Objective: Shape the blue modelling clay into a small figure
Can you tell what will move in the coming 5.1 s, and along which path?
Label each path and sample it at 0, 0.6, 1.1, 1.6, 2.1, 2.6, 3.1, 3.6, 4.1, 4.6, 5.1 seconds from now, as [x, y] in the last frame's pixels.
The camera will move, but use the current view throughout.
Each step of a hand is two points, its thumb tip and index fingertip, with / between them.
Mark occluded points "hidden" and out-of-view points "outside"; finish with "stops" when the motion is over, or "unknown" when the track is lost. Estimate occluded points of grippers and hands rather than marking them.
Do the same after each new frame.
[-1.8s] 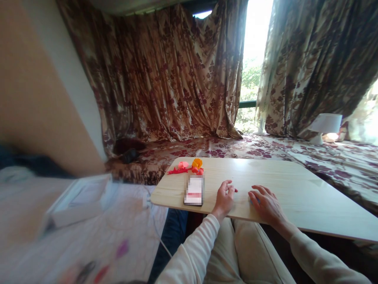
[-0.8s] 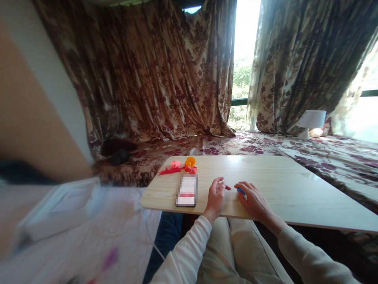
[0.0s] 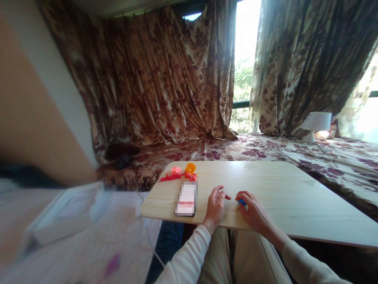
blue modelling clay: [242, 202] [242, 200] [242, 200] [242, 200] [242, 201] [242, 202] [241, 201] [241, 203] [239, 194] [239, 190] [239, 190]
left hand: [223, 190]/[224, 187] [223, 189]/[224, 186] [225, 190]/[225, 186] [226, 190]/[226, 187] [224, 190]/[225, 186] [224, 190]/[224, 187] [223, 190]/[224, 186] [222, 189]/[223, 186] [225, 186]/[226, 183] [235, 194]/[237, 188] [235, 194]/[236, 189]
right hand: [242, 204]/[236, 200] [239, 201]/[234, 198] [240, 201]/[234, 198] [240, 201]/[234, 197] [239, 201]/[234, 197] [239, 201]/[233, 198] [238, 201]/[233, 199] [239, 201]/[233, 199] [235, 195]/[232, 192] [235, 189]/[237, 187] [235, 190]/[236, 188]

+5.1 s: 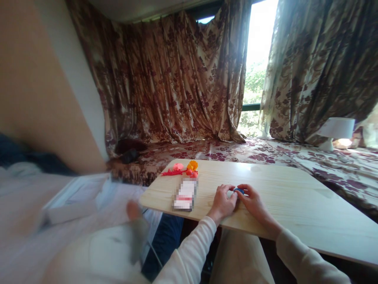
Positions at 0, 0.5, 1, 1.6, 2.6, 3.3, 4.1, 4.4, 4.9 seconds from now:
left hand: [235, 194]/[237, 189] [235, 193]/[237, 188] [235, 192]/[236, 188] [235, 192]/[236, 188] [234, 191]/[235, 188] [233, 190]/[234, 186] [230, 188]/[234, 187] [228, 186]/[232, 186] [227, 185]/[231, 184]
right hand: [236, 190]/[238, 188] [236, 190]/[238, 189] [236, 191]/[238, 189] [235, 190]/[237, 189] [236, 191]/[237, 190] [235, 191]/[237, 190] [237, 197]/[231, 194] [234, 202]/[225, 196] [233, 200]/[226, 190]

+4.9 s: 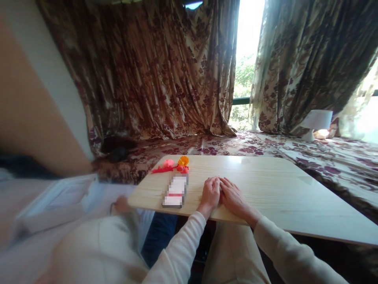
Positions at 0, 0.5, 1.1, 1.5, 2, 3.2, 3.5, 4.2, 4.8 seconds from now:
right hand: [223, 193]/[216, 184] [217, 180]/[217, 181] stops

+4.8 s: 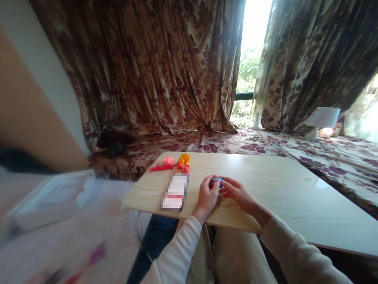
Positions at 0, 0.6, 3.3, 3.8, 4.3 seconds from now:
blue modelling clay: [219, 182] [215, 179] hidden hidden [218, 193]
left hand: [218, 179]/[219, 177] [212, 171]/[216, 178] unknown

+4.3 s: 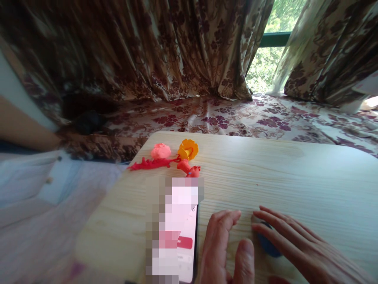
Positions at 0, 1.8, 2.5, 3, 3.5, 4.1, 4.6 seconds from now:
blue modelling clay: [269, 241] [262, 245] [262, 251] [264, 243] [261, 230] hidden hidden
left hand: [243, 238]/[240, 216] [238, 234]/[235, 213] [221, 204]/[218, 188] [248, 172]/[249, 164] [207, 158]/[209, 158] [228, 163]/[229, 160] [222, 161]/[224, 159]
right hand: [268, 258]/[252, 227] [255, 249]/[241, 215] [256, 250]/[239, 220] [258, 236]/[241, 210] [255, 237]/[241, 206] [257, 235]/[239, 213] [254, 241]/[233, 220]

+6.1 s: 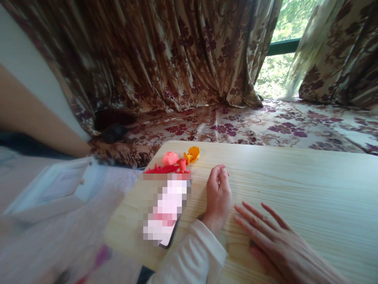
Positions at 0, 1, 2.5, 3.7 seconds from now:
left hand: [223, 169]/[227, 167] [223, 169]/[227, 167] [225, 170]/[228, 167] [243, 227]/[245, 206]
right hand: [253, 235]/[235, 211] [254, 235]/[235, 213] [257, 237]/[236, 214] [263, 224]/[258, 213]

